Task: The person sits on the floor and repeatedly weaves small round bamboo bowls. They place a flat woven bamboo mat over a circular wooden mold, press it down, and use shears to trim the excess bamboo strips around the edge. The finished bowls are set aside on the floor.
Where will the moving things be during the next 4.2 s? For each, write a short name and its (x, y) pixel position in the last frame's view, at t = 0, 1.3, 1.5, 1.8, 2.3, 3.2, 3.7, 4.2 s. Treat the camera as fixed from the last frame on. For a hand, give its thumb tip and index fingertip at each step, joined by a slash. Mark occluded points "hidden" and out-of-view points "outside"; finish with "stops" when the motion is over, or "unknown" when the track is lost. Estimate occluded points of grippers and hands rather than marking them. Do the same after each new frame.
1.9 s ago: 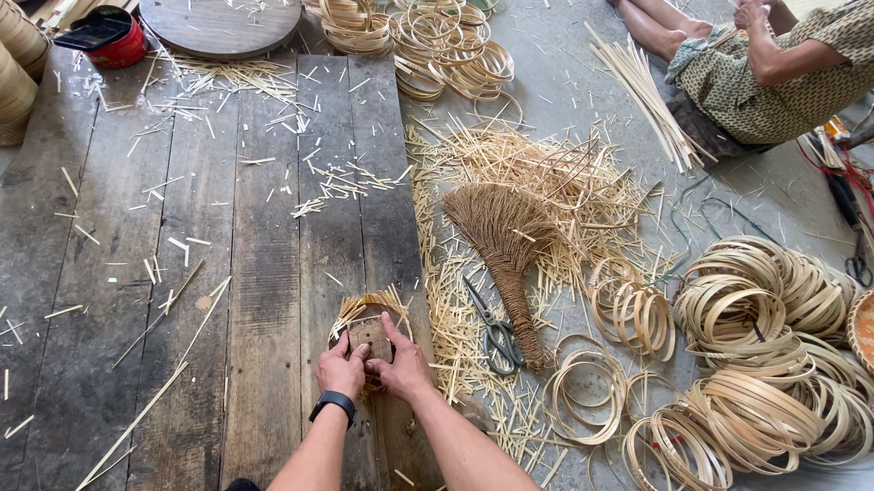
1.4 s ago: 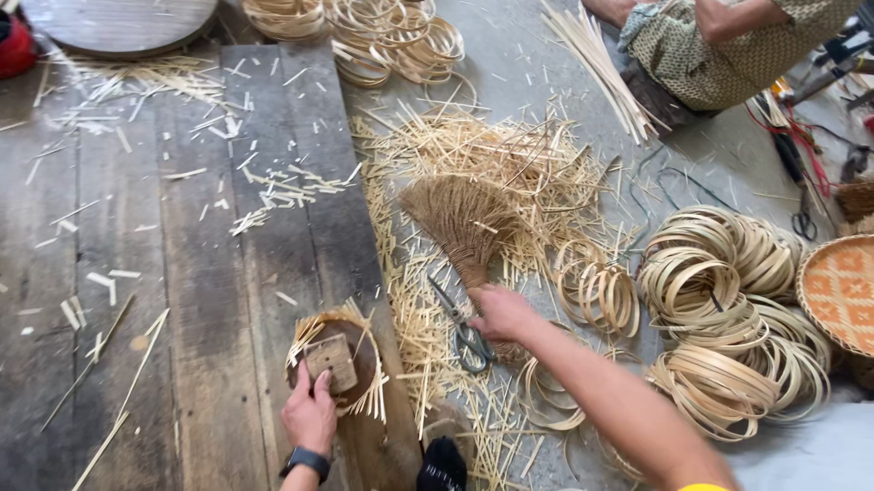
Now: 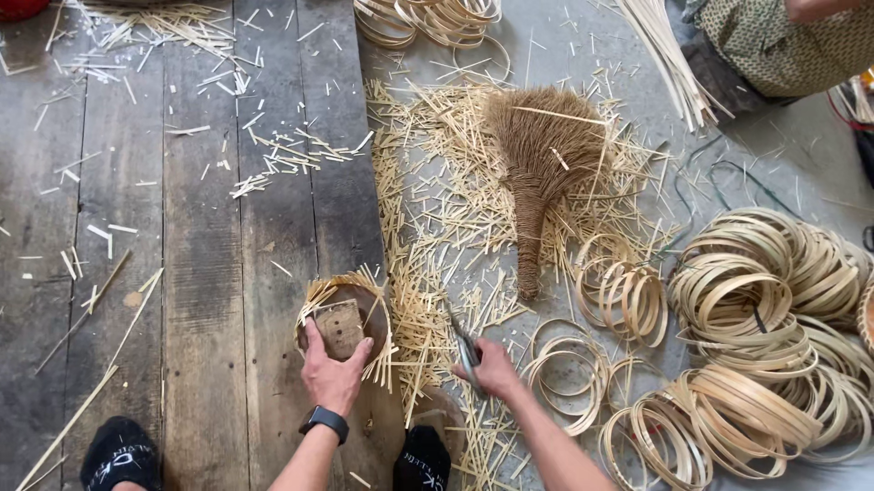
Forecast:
metal shears: (464, 348) (443, 331) (444, 329) (447, 331) (442, 332) (447, 326) (432, 329) (441, 329)
round wooden mold with block handle: (341, 327) (375, 341) (379, 339) (377, 339) (379, 342) (375, 347) stops
small round woven bamboo bowl: (344, 323) (373, 337) (375, 338) (372, 339) (373, 342) (366, 346) stops
left hand: (367, 340)/(303, 316) (384, 367)/(351, 309) (385, 372)/(359, 307) (370, 380)/(369, 313) (404, 368)/(366, 312) (405, 368)/(347, 318) (394, 381)/(369, 317) (388, 383)/(372, 322)
right hand: (463, 369)/(473, 361) (463, 336)/(469, 333) (455, 338)/(471, 328) (468, 332)/(475, 330) (466, 335)/(470, 329) (468, 335)/(476, 328) (462, 337)/(465, 329) (466, 333)/(472, 329)

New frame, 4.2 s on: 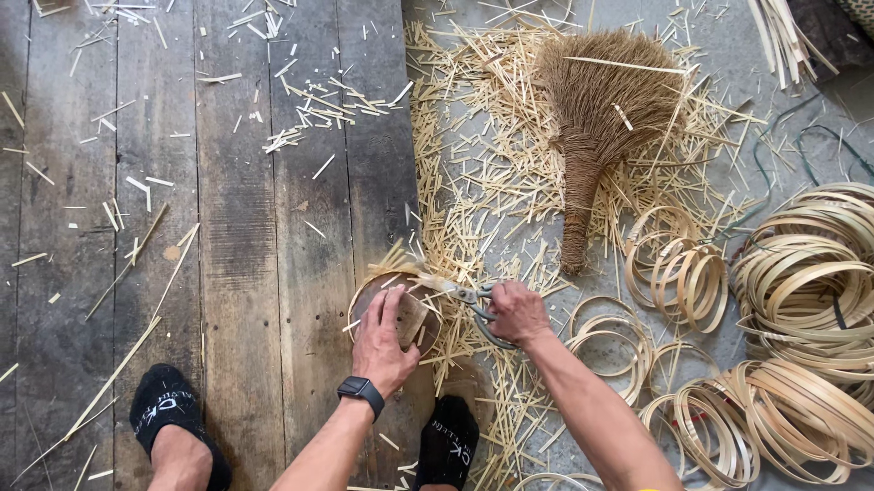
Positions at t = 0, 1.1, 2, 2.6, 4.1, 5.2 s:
metal shears: (468, 297) (450, 301) (514, 289) stops
round wooden mold with block handle: (399, 314) (399, 326) (403, 346) (403, 346) (426, 351) (460, 367)
small round woven bamboo bowl: (396, 312) (394, 323) (403, 335) (403, 342) (397, 340) (333, 317)
left hand: (412, 347)/(400, 285) (413, 369)/(426, 319) (400, 289)/(394, 288) (379, 291)/(377, 285) (381, 352)/(376, 330) (333, 370)/(343, 343)
right hand: (493, 303)/(500, 300) (476, 314)/(490, 299) (430, 315)/(430, 316) (433, 329)/(444, 319) (417, 362)/(443, 323) (483, 365)/(469, 359)

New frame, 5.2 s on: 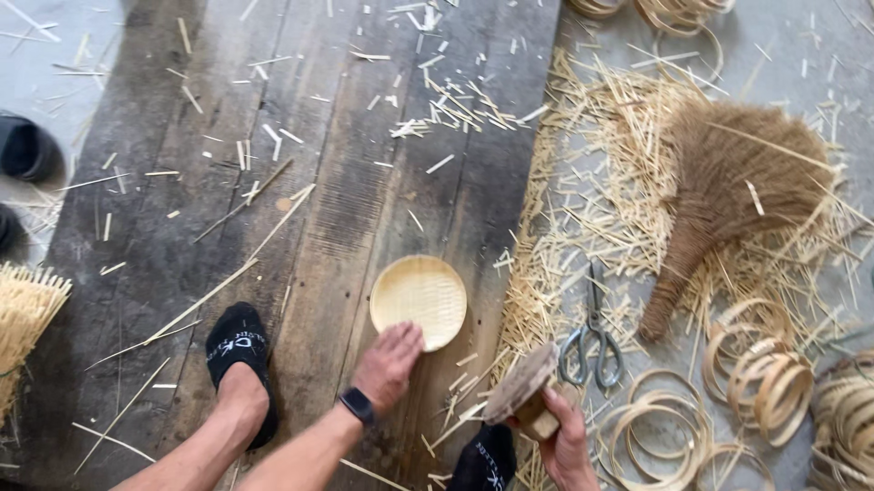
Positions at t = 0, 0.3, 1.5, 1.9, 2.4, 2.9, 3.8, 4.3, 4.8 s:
round wooden mold with block handle: (524, 390) (526, 418) (478, 312) (439, 351) hidden hidden hidden hidden hidden
small round woven bamboo bowl: (418, 303) (306, 153) (318, 137) stops
woven bamboo mat: hidden hidden outside (349, 298) (424, 351) (412, 341) (426, 334) stops
thin bamboo ring: hidden hidden hidden hidden hidden hidden (679, 430) (678, 414) (530, 430)
left hand: (404, 352)/(419, 330) (309, 203)/(320, 194) outside (340, 339)/(376, 314) (403, 398)/(413, 338) (368, 334)/(359, 322) (365, 288)/(328, 261) (403, 310)/(384, 288) (491, 366)/(509, 363)
right hand: (550, 396)/(533, 385) (533, 385)/(520, 373) (530, 316)/(516, 325) (472, 368)/(463, 354) (467, 360)/(471, 346) (456, 354)/(461, 344) (646, 457)/(653, 456) (654, 448)/(657, 438) (565, 434)/(608, 396)

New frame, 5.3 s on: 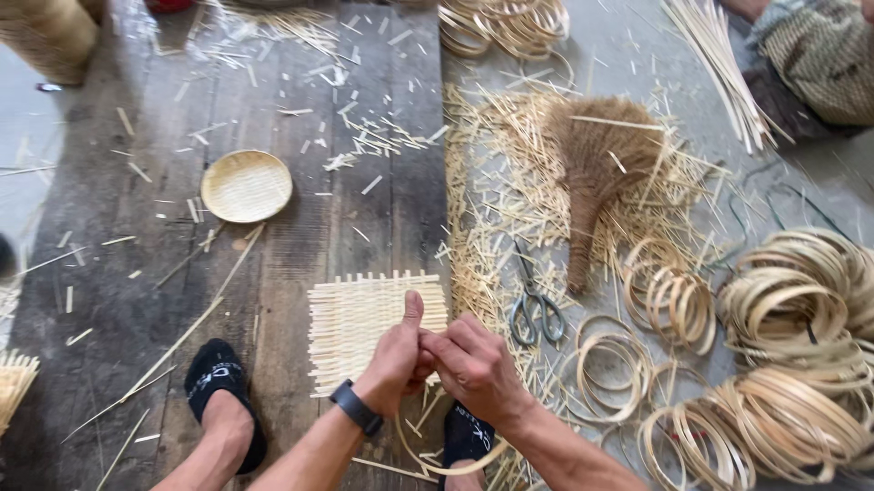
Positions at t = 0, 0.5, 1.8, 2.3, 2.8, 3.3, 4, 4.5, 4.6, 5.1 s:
woven bamboo mat: (371, 331) (371, 331) (371, 331) (371, 331) (371, 331) (371, 331) (371, 331) (371, 331) (371, 331) (399, 302)
thin bamboo ring: (451, 416) (398, 307) (383, 380) (364, 336) (375, 330) (383, 328) (384, 327) (384, 328) (382, 328) (397, 317)
left hand: (407, 294)/(414, 353) (319, 269)/(349, 282) (356, 312)/(348, 337) (307, 293)/(319, 312) (333, 324)/(327, 317) (339, 322)/(332, 318) (341, 325)/(335, 319) (339, 325)/(333, 320) (341, 325)/(333, 319) (382, 279)/(385, 275)
right hand: (431, 350)/(424, 336) (475, 271)/(447, 272) (392, 310)/(431, 330) (415, 312)/(411, 312) (417, 317)/(422, 308) (424, 314)/(428, 307) (424, 314)/(428, 306) (424, 309)/(428, 303) (423, 310)/(426, 305) (370, 349)/(366, 306)

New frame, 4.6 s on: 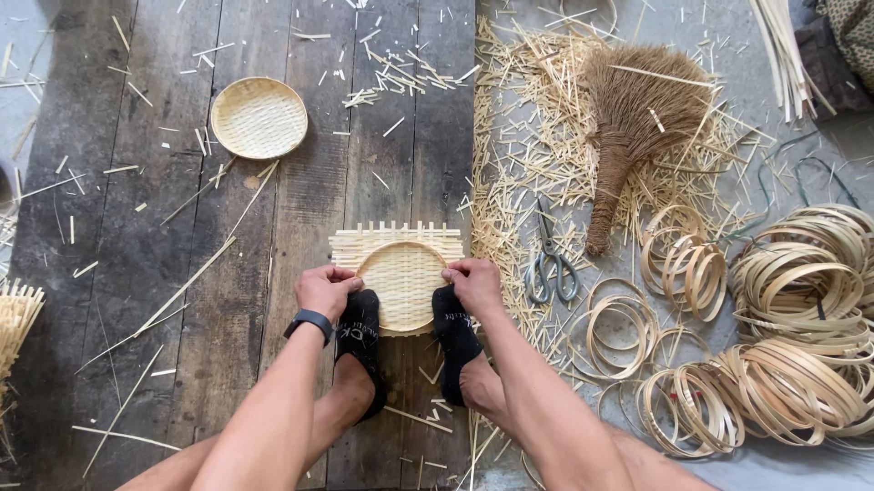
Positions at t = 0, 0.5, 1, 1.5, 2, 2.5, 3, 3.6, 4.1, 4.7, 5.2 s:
woven bamboo mat: (400, 280) (426, 263) (415, 272) (411, 278) stops
thin bamboo ring: (403, 286) (421, 277) (415, 274) (411, 280) stops
left hand: (360, 281)/(352, 274) (407, 237)/(410, 232) (408, 228)/(409, 225) (407, 230)/(398, 227) (375, 254)/(371, 256) (404, 254)/(394, 240) (404, 249)/(391, 240) (404, 252)/(394, 235) (405, 252)/(402, 233) (406, 251)/(403, 219) (405, 246)/(406, 234)
right hand: (446, 271)/(449, 266) (390, 307)/(390, 263) (418, 231)/(413, 221) (418, 218)/(413, 233) (416, 217)/(397, 236) (416, 243)/(413, 240) (415, 241)/(415, 237) stops

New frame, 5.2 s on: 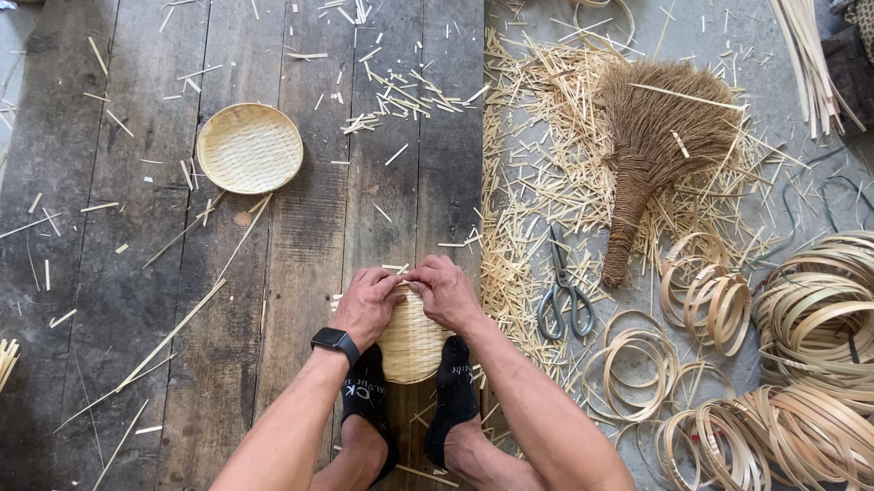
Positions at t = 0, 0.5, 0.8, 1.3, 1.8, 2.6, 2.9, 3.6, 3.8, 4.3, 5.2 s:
metal shears: (561, 286) (561, 286) (561, 286) (561, 286) (561, 286) (560, 290) (552, 301) (540, 329) (492, 370) (519, 342) (517, 320)
round wooden mold with block handle: hidden hidden hidden hidden hidden (425, 328) (426, 315) (428, 331) (431, 326) (437, 320) (455, 321)
woven bamboo mat: (410, 333) (411, 330) (408, 327) (401, 336) (408, 332) (418, 322) (422, 310) (425, 326) (428, 325) (436, 318) (451, 318)
thin bamboo ring: (410, 333) (411, 330) (408, 328) (401, 336) (408, 333) (418, 325) (422, 312) (425, 328) (428, 326) (436, 320) (451, 319)
left hand: (400, 292)/(401, 279) (395, 278)/(395, 276) (394, 279)/(392, 276) (360, 308)/(353, 302) (382, 314)/(369, 286) (445, 357)/(420, 305) (448, 338)/(441, 302) (431, 375)/(465, 315) (447, 359)/(431, 297) (466, 347)/(434, 292) (468, 352)/(462, 295)
right hand: (414, 284)/(408, 278) (412, 279)/(410, 279) (410, 277)/(407, 276) (362, 288)/(378, 288) (457, 228)/(445, 223) (542, 329)/(567, 307) (548, 334)/(567, 316) (513, 348)/(517, 351) (470, 369)/(480, 382) (512, 361)/(534, 342) (526, 332)/(541, 323)

